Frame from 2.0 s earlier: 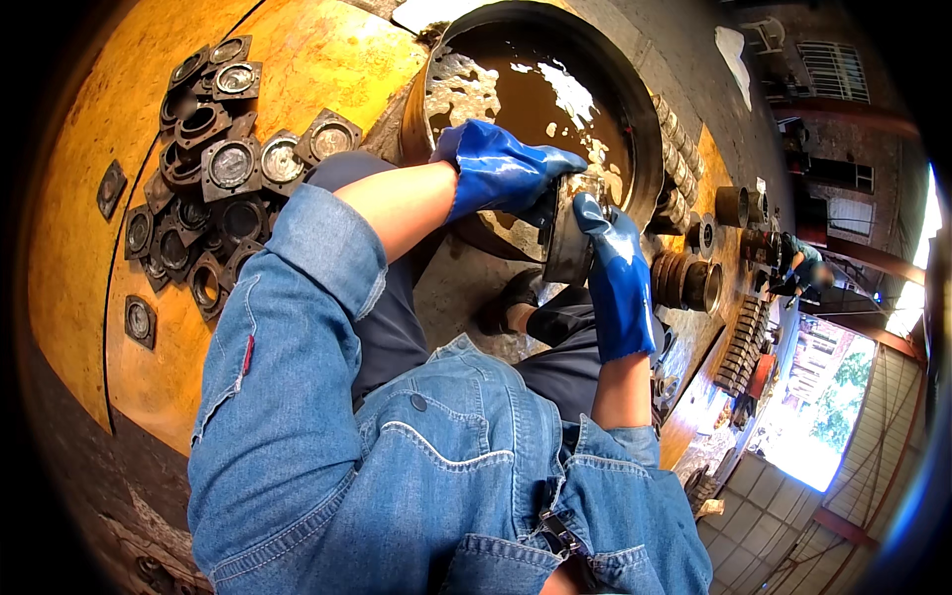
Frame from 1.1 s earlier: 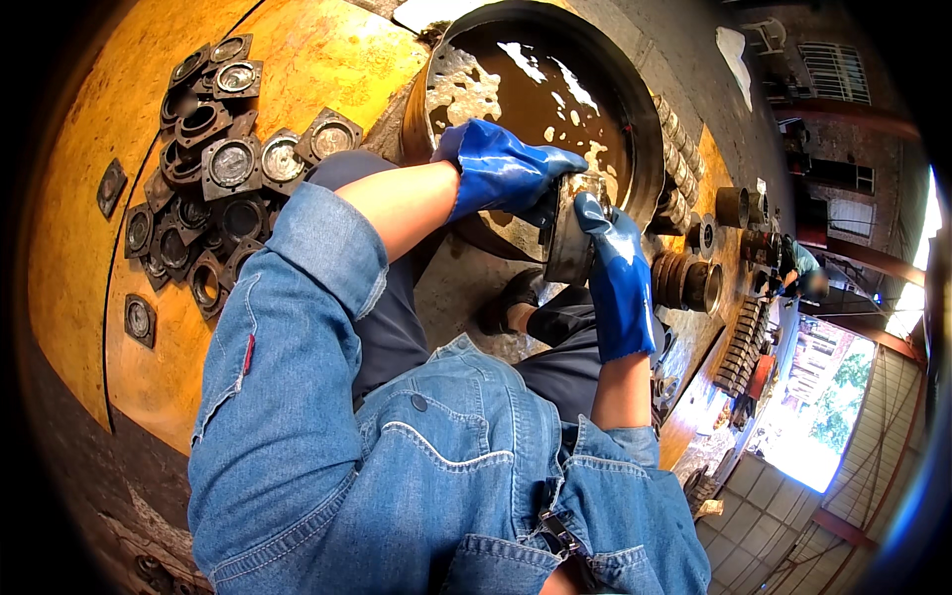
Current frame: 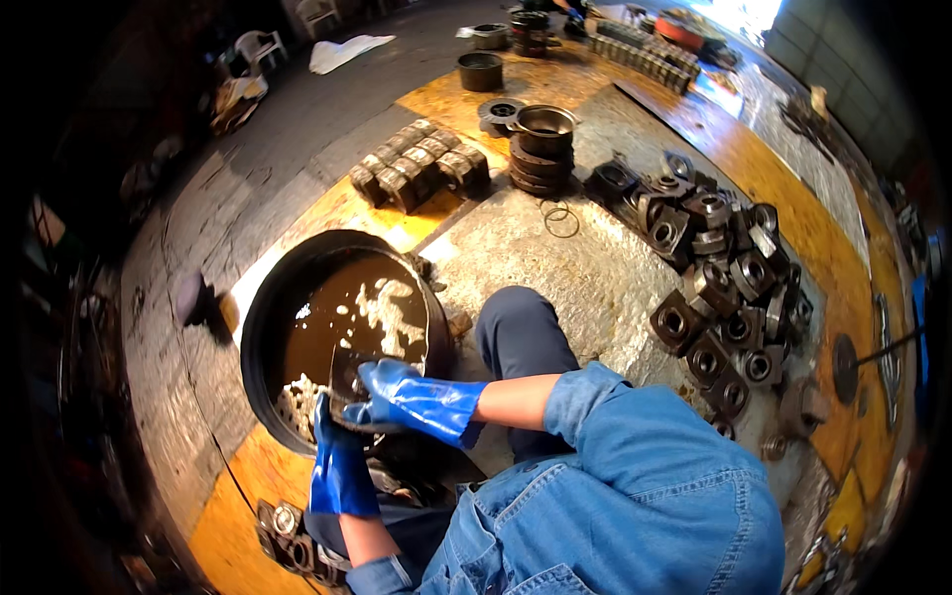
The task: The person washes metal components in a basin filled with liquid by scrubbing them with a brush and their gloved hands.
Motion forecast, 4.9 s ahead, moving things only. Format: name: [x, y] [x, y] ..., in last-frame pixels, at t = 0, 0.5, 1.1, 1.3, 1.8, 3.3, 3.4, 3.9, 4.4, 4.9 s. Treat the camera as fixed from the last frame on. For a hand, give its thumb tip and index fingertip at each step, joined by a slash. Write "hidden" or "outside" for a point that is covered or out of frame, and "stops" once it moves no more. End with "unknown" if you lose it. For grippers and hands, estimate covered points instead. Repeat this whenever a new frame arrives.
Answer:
square metal bearing block: [351, 390] [346, 394] [351, 340] [485, 188] hidden hidden hidden hidden hidden hidden
scrub brush with red-tipped handle: hidden hidden hidden hidden hidden hidden [359, 257] [392, 271] [376, 327] [398, 389]
left hand: [317, 392]/[343, 378] [308, 400]/[335, 387] [306, 318]/[322, 328] [441, 169]/[453, 194] [389, 263]/[403, 279] [402, 405]/[397, 410] [402, 412]/[397, 418] [415, 408]/[413, 421] [398, 403]/[400, 406] [385, 402]/[387, 407]
right hand: [350, 414]/[370, 385] [348, 415]/[347, 410] [363, 321]/[368, 323] [496, 195]/[514, 206] [567, 239]/[589, 225] [366, 272]/[388, 265] [354, 271]/[374, 268] [372, 269]/[380, 271] [361, 323]/[359, 317] [387, 383]/[385, 378]

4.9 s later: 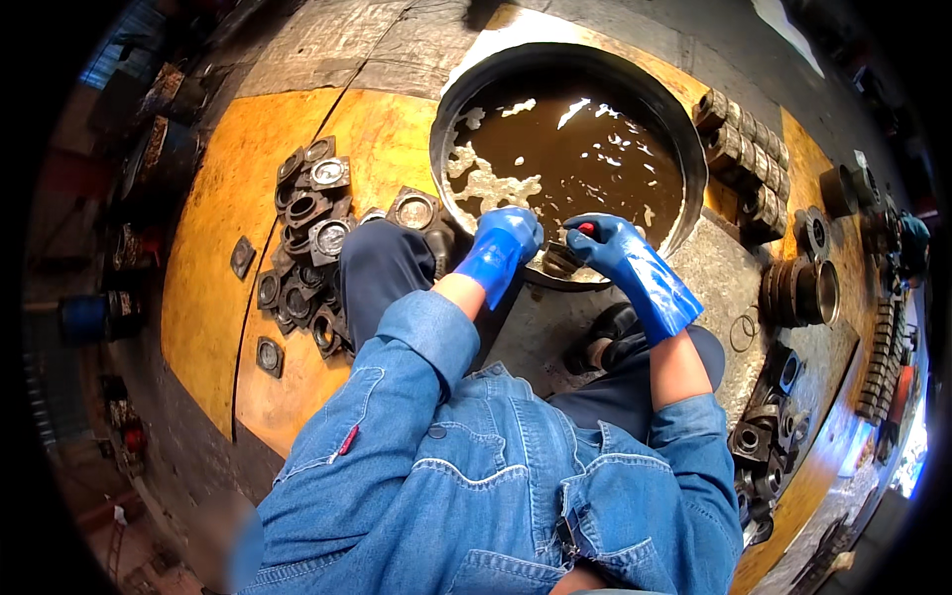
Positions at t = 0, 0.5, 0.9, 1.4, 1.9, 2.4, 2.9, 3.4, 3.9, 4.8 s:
scrub brush with red-tipped handle: [570, 250] [559, 253] [547, 269] [557, 270] stops
left hand: [537, 231]/[528, 232] [550, 242]/[527, 241] [549, 246]/[524, 234] [549, 252]/[524, 232] [547, 252]/[524, 230] [547, 259]/[529, 228] [536, 243]/[519, 233] [531, 244]/[518, 226] [527, 239]/[515, 226] [546, 238]/[523, 214]
right hand: [570, 235]/[570, 228] [559, 266]/[549, 255] [543, 286]/[544, 263] [629, 284]/[632, 268] [589, 291]/[595, 284] [554, 290]/[545, 264] [548, 284]/[543, 274] [548, 270]/[546, 260] [543, 264]/[538, 257] [590, 242]/[594, 225]

